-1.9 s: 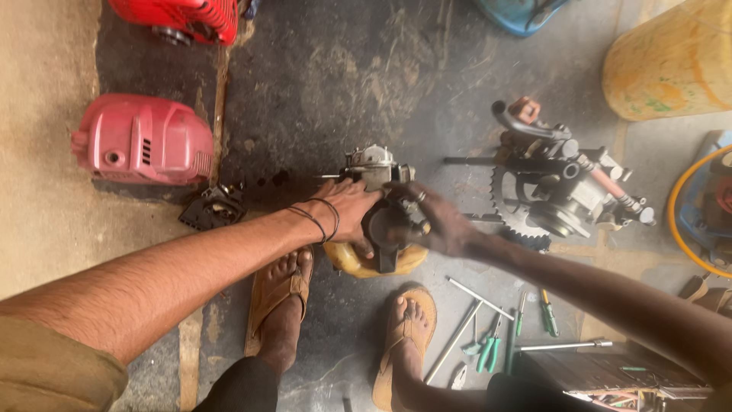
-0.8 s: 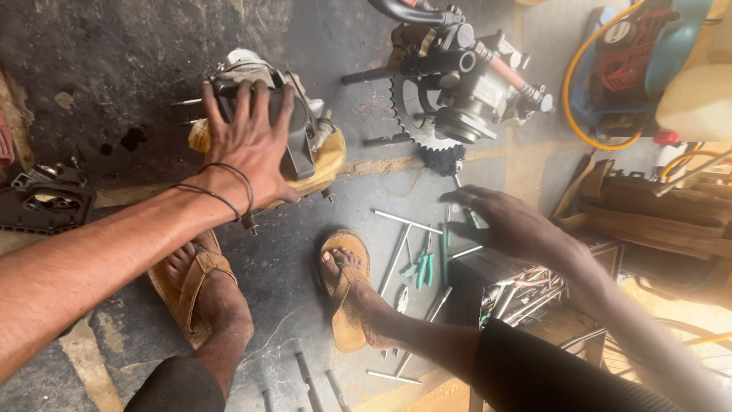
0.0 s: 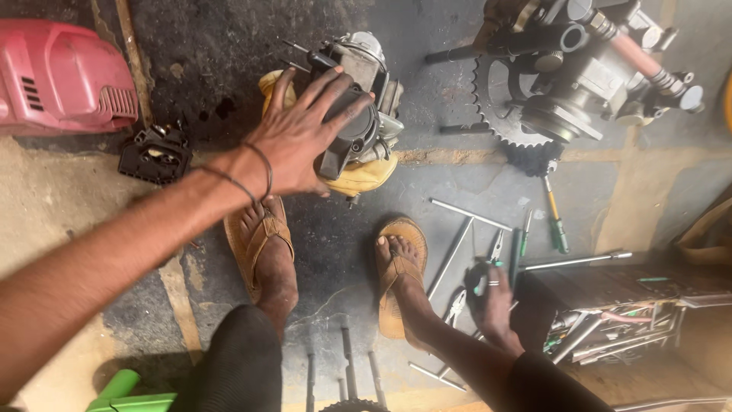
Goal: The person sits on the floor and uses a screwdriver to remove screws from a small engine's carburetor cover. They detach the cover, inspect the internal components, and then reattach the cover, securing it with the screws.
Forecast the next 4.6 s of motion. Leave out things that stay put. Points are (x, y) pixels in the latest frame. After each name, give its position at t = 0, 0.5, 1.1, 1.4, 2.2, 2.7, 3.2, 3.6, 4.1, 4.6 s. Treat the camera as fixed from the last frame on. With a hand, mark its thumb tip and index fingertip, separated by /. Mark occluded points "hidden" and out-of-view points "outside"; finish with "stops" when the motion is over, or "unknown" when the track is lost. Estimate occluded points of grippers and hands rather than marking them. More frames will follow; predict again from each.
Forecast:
small engine with yellow fuel tank: (339, 117) (341, 128) (323, 129) (322, 127) (318, 129) (321, 136) (324, 133) (323, 129) (315, 131) (331, 133)
teal T-handle screwdriver: (479, 283) (474, 171) (369, 144) (347, 156) (329, 195) (334, 229) hidden hidden hidden hidden
left hand: (326, 205)/(368, 94) (383, 179)/(376, 114) (360, 187)/(351, 137) (359, 189)/(352, 137) (362, 188)/(344, 128) (359, 192)/(348, 130) (360, 183)/(351, 127) (364, 179)/(341, 121) (397, 164)/(338, 94) (368, 176)/(349, 116)
right hand: (468, 278)/(478, 260) (472, 188)/(486, 165) (384, 157)/(392, 132) (371, 166)/(367, 138) (329, 212)/(336, 209) (338, 227)/(350, 228) (345, 216)/(360, 225) (337, 180)/(355, 156) (401, 72)/(413, 29) (317, 108)/(306, 89)

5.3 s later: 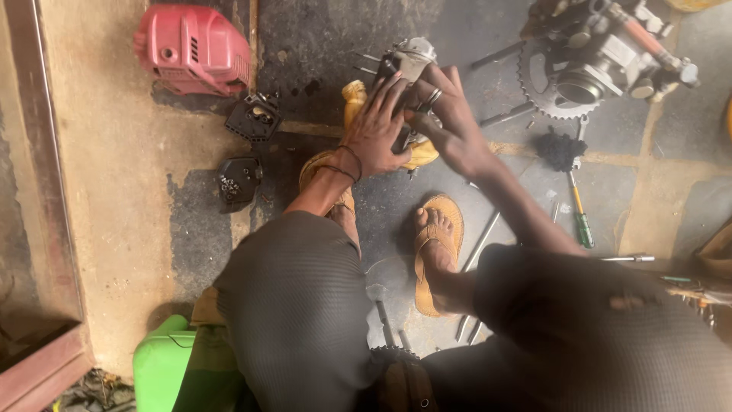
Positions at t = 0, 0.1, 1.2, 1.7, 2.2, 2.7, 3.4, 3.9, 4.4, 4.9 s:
small engine with yellow fuel tank: (395, 103) (396, 106) (380, 112) (381, 110) (381, 110) (390, 107) (395, 105) (385, 104) (382, 97) (382, 106)
teal T-handle screwdriver: hidden hidden (407, 153) (392, 141) (376, 127) (414, 140) (426, 130) (389, 146) (387, 135) (395, 132)
left hand: (411, 149)/(410, 101) (409, 154)/(413, 95) (395, 178)/(399, 117) (296, 124)/(290, 99) (314, 180)/(315, 145) (410, 137)/(418, 134) (424, 140)/(418, 129) (391, 140)/(388, 143) (390, 136)/(389, 128) (394, 134)/(390, 123)
right hand: (408, 118)/(408, 103) (431, 129)/(414, 88) (405, 173)/(399, 136) (418, 160)/(404, 161) (410, 170)/(396, 173) (443, 140)/(439, 139) (430, 144)/(415, 123) (403, 129)/(403, 116) (397, 125)/(408, 130) (399, 129)/(406, 112)

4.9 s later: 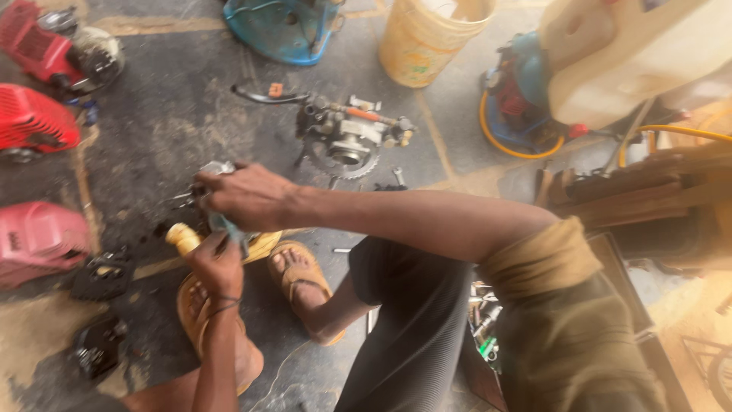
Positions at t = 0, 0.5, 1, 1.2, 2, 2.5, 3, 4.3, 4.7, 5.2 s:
small engine with yellow fuel tank: (221, 214) (217, 216) (219, 218) (217, 216) (217, 209) (228, 202) (226, 193) (223, 199) stops
teal T-handle screwdriver: (226, 230) (231, 239) (240, 238) (244, 238) (233, 249) (248, 248) hidden (219, 158) (218, 169) hidden
left hand: (237, 231)/(230, 224) (241, 237)/(242, 231) (245, 237)/(235, 234) (246, 236)/(234, 231) (250, 241)/(249, 238) (248, 250)/(248, 247) (248, 222)/(239, 203) (264, 216)/(219, 206) (263, 215)/(218, 204) (252, 214)/(211, 204)
right hand: (214, 227)/(216, 212) (234, 231)/(195, 235) (215, 247)/(203, 203) (237, 218)/(218, 232) (234, 236)/(210, 256) (221, 242)/(225, 223) (252, 232)/(225, 226) (225, 164)/(208, 150) (232, 171)/(198, 153) (231, 212)/(215, 195)

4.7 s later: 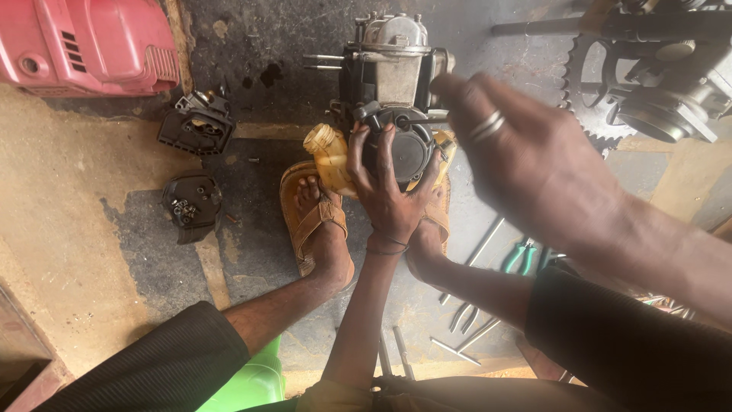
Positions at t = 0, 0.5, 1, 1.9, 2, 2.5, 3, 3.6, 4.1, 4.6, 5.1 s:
small engine with yellow fuel tank: (387, 109) (393, 117) (393, 130) (406, 129) (402, 118) (422, 117) (386, 117) (402, 155) (407, 177) (416, 188) (421, 183)
teal T-handle screwdriver: (452, 114) hidden hidden hidden hidden (448, 130) hidden hidden (447, 231) (436, 199) (440, 195)
left hand: (438, 156)/(388, 125) (428, 158)/(382, 128) (430, 167)/(386, 137) (428, 156)/(393, 134) (410, 145)/(395, 121) (393, 142)/(397, 143) (440, 142)/(410, 144) (439, 187)/(398, 157) (435, 187)/(435, 176) (444, 180)/(448, 173) (429, 174)/(440, 169)
right hand: (470, 126)/(432, 67) (414, 166)/(406, 134) (392, 137)/(401, 160) (410, 139)/(415, 166) (409, 141)/(415, 174) (356, 176)/(399, 188) (402, 182)/(339, 164) (435, 210)/(400, 187) (483, 336)/(459, 318) (475, 258)/(489, 249) (497, 225)/(459, 197)

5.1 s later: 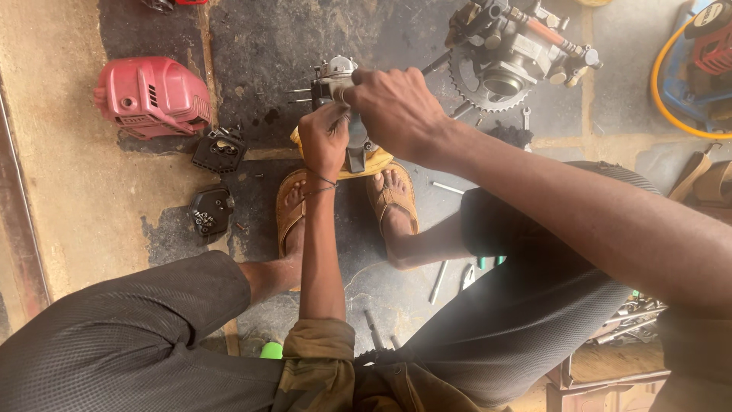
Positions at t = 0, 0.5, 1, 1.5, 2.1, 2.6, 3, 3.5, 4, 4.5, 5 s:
teal T-handle screwdriver: (347, 109) (345, 107) (341, 91) (356, 100) (350, 99) (348, 110) (355, 102) (350, 105) (353, 107) (349, 117) (345, 128)
left hand: (345, 111)/(349, 103) (364, 107)/(352, 95) (350, 107)/(355, 102) (366, 111)/(360, 91) (357, 107)/(355, 100) (355, 108)/(363, 100) (363, 109)/(357, 96) (365, 107)/(346, 100) (342, 117)/(347, 109) (344, 121)/(351, 112) (353, 125)/(349, 114)
right hand: (372, 103)/(350, 95) (373, 101)/(352, 99) (365, 90)/(365, 96) (373, 88)/(361, 87) (370, 82)/(346, 58) (370, 86)/(364, 96) (373, 101)/(365, 93) (365, 111)/(346, 94) (361, 110)/(372, 99) (370, 96)/(366, 94) (362, 139)/(340, 125)

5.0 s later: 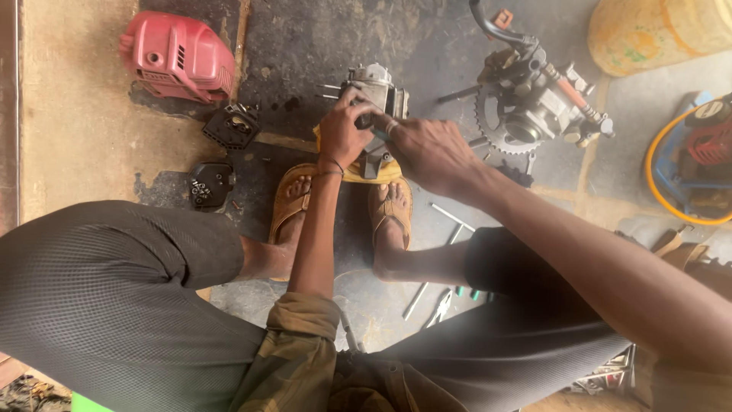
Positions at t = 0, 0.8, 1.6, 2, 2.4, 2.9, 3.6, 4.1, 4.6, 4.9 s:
teal T-handle screwdriver: (379, 124) (380, 113) (373, 131) (369, 141) (370, 136) (374, 138) hidden hidden hidden hidden
left hand: (378, 125)/(378, 114) (383, 121)/(375, 112) (378, 116)/(373, 101) (377, 111)/(375, 100) (373, 114)/(376, 105) (375, 117)/(378, 108) (380, 108)/(376, 102) (374, 99)/(369, 99) (390, 89)/(381, 85) (386, 82)/(384, 77)
right hand: (393, 138)/(373, 119) (383, 125)/(390, 124) (345, 137)/(352, 110) (345, 130)/(351, 138) (352, 141)/(360, 145) (357, 145)/(371, 149) (371, 114)/(392, 103) (393, 105)/(411, 75) (404, 76)/(402, 67) (419, 73)/(414, 59)

